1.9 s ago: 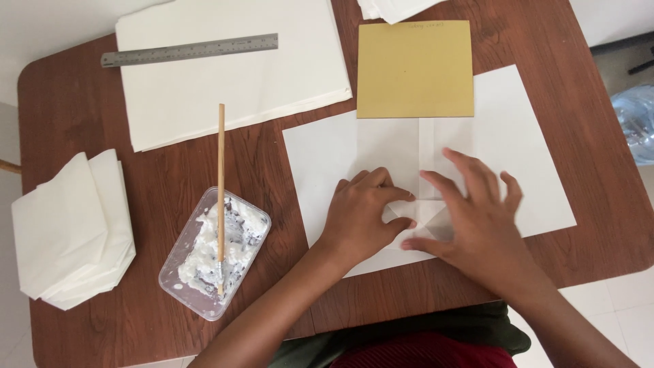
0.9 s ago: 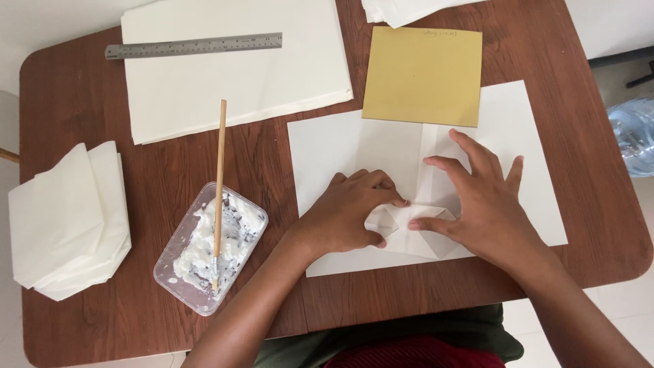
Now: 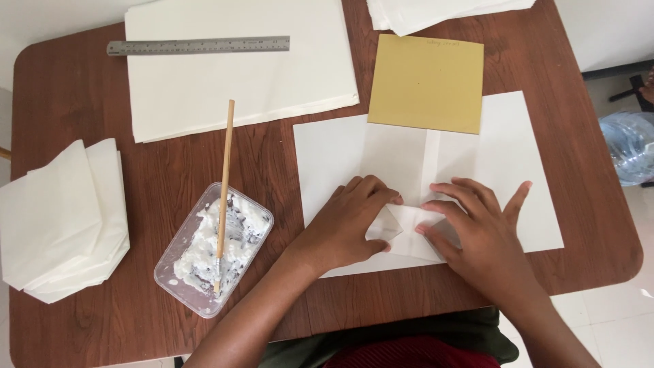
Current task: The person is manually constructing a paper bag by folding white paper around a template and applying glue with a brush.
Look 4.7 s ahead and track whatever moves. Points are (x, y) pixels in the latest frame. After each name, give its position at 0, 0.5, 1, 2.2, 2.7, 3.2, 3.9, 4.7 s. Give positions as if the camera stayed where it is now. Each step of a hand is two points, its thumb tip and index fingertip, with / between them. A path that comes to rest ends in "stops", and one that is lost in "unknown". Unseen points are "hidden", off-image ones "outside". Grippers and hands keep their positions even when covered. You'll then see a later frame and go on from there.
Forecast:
white paper bag: (419, 188) (421, 195) (423, 217) (435, 233) (451, 228) (426, 274) (403, 234) (620, 210)
yellow cardboard template: (426, 100) (427, 103) (416, 117) (419, 132) (425, 127) (393, 116) (314, 116) (395, 169)
left hand: (386, 248)/(400, 207) (398, 277)/(396, 232) (416, 325)/(411, 269) (418, 298)/(429, 289) (453, 329)/(446, 303) (333, 240)/(331, 187) (273, 182)/(274, 156) (416, 189)/(362, 130)
right hand: (422, 230)/(427, 215) (423, 270)/(426, 262) (433, 326)/(439, 342) (425, 324)/(430, 324) (480, 285)/(429, 299) (427, 358)/outside (444, 322)/(448, 334) (569, 334)/(578, 302)

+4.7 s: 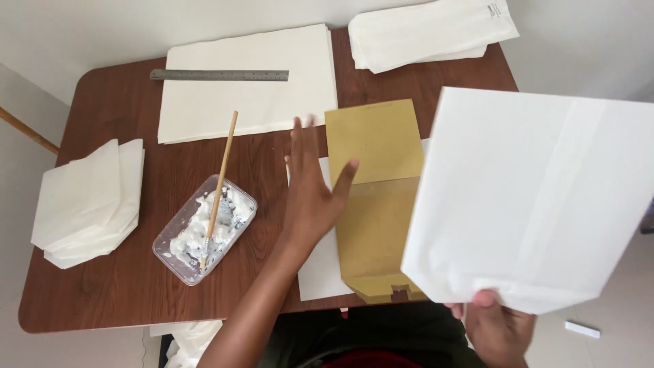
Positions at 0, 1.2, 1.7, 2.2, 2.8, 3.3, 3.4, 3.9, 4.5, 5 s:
white paper bag: (526, 199) (96, 141) (89, 184) (81, 190) stops
yellow cardboard template: (380, 194) (380, 194) (380, 194) (380, 194) (380, 194) (380, 194) (380, 194) (380, 194) (380, 194) (361, 192)
left hand: (353, 166)/(317, 123) (56, 256)/(68, 259) (21, 235)/(31, 247) (156, 169)/(144, 161) (214, 129)/(213, 120) (202, 110)/(206, 114) (202, 110)/(207, 113) (292, 235)/(294, 214) (292, 259)/(293, 227) (302, 265)/(297, 229)

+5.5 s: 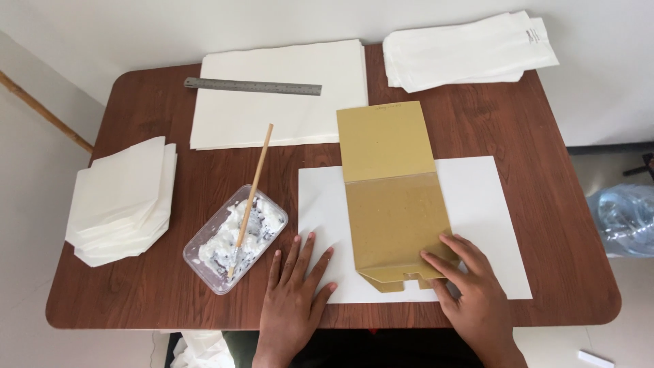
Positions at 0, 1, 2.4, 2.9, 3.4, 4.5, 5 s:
yellow cardboard template: (393, 192) (411, 182) stops
white paper sheet: (475, 215) (475, 215) (475, 215) (475, 215) (340, 239) (376, 226) (345, 238)
left hand: (333, 284)/(331, 248) (333, 282)/(329, 250) (337, 274)/(327, 260) (321, 283)/(328, 252) (352, 292)/(303, 245) (388, 250)/(370, 263) (345, 272)/(308, 257)
right hand: (437, 276)/(424, 254) (428, 277)/(435, 243) (434, 279)/(443, 254) stops

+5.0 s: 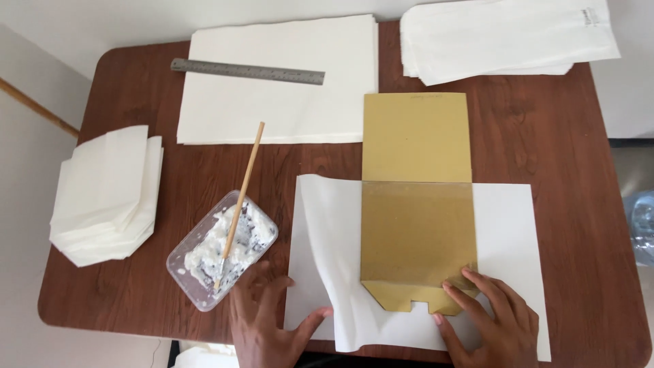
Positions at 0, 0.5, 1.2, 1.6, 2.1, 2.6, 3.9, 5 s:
white paper sheet: (337, 256) (336, 261) (400, 252) (400, 253) (407, 261) (405, 264) (409, 240) (408, 263)
left hand: (331, 307)/(292, 284) (347, 321)/(321, 279) (423, 347)/(401, 334) (408, 336)/(418, 325) (402, 306)/(410, 243) (402, 269)/(408, 234) (408, 252)/(419, 201) (407, 262)/(419, 205)
right hand: (439, 310)/(447, 286) (437, 314)/(446, 286) (445, 313)/(448, 285) (443, 311)/(449, 283) (446, 310)/(448, 285) (445, 308)/(445, 283) (354, 358)/(347, 292) outside/(400, 329)

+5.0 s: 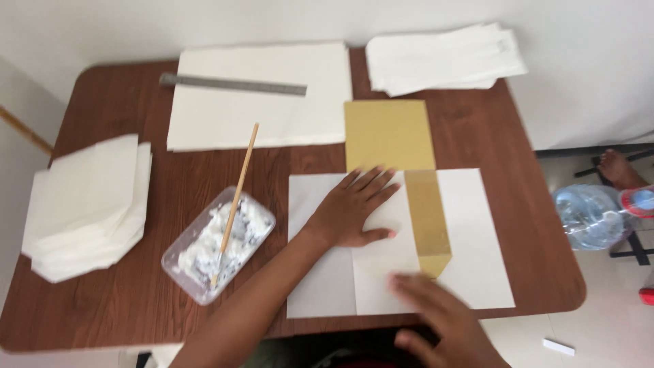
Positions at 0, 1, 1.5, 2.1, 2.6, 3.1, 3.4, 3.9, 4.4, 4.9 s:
white paper sheet: (390, 245) (408, 244) (406, 251) (406, 253) (398, 245) (399, 241) (396, 241) (396, 239) (397, 245) (399, 246)
white paper sheet: (322, 281) (322, 281) (322, 281) (322, 281) (317, 206) stops
left hand: (393, 233)/(398, 185) (407, 250)/(403, 183) (408, 242)/(401, 189) (410, 246)/(400, 185) (402, 222)/(403, 183) (389, 209)/(400, 166) (389, 209)/(406, 169) (387, 209)/(406, 184) (391, 212)/(397, 164) (396, 213)/(396, 174)
right hand: (397, 337)/(396, 282) (483, 275)/(523, 249) (480, 279)/(513, 254) (478, 294)/(497, 258) (451, 295)/(440, 280) (456, 303)/(451, 290) (454, 300)/(431, 260) (448, 301)/(423, 268) (477, 291)/(477, 314) (486, 298)/(487, 297)

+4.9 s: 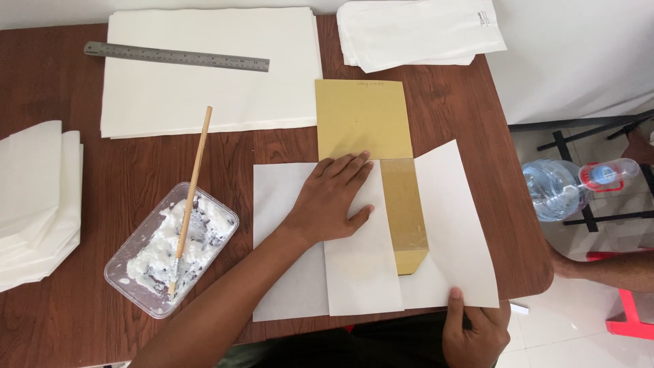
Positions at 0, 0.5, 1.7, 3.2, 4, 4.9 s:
left hand: (370, 206)/(370, 164) (371, 206)/(372, 160) (369, 206)/(374, 160) (369, 206)/(391, 180) (366, 204)/(370, 194) (370, 205)/(378, 178)
right hand: (459, 289)/(460, 287) (438, 290)/(438, 265) (486, 289)/(503, 265) (461, 287)/(446, 259) (461, 309)/(510, 282) (416, 246)/(400, 218)

